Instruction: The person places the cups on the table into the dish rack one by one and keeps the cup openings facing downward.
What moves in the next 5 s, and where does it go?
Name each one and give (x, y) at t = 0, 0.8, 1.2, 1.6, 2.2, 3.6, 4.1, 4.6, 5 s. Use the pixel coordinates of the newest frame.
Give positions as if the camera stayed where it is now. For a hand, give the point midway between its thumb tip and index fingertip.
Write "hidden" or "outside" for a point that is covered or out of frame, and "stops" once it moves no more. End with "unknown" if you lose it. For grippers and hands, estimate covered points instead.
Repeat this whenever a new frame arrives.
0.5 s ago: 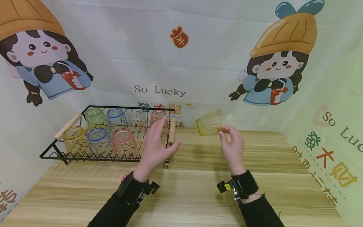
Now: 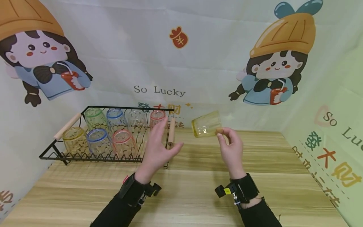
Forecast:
yellow glass cup: (206, 124) (198, 127) (195, 129) (193, 130) (192, 132) (183, 134) (177, 135) (170, 135) (164, 135)
left hand: (171, 128) (177, 131) (179, 131) (180, 131) (181, 132) (174, 132) (169, 133) (163, 132) (158, 132)
right hand: (211, 131) (205, 134) (202, 135) (200, 137) (199, 138) (202, 136) (205, 138) (209, 140) (211, 142)

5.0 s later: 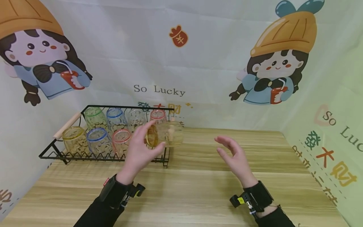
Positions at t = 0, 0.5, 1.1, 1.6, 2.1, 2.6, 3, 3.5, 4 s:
yellow glass cup: (164, 134) (156, 134) (153, 134) (152, 135) (151, 136) (153, 138) (154, 141) (155, 142) (156, 144)
left hand: (158, 131) (153, 130) (151, 129) (149, 128) (148, 128) (150, 129) (152, 131) (154, 134) (156, 135)
right hand: (211, 141) (214, 143) (213, 144) (212, 146) (211, 148) (211, 149) (211, 150) (213, 150) (214, 150)

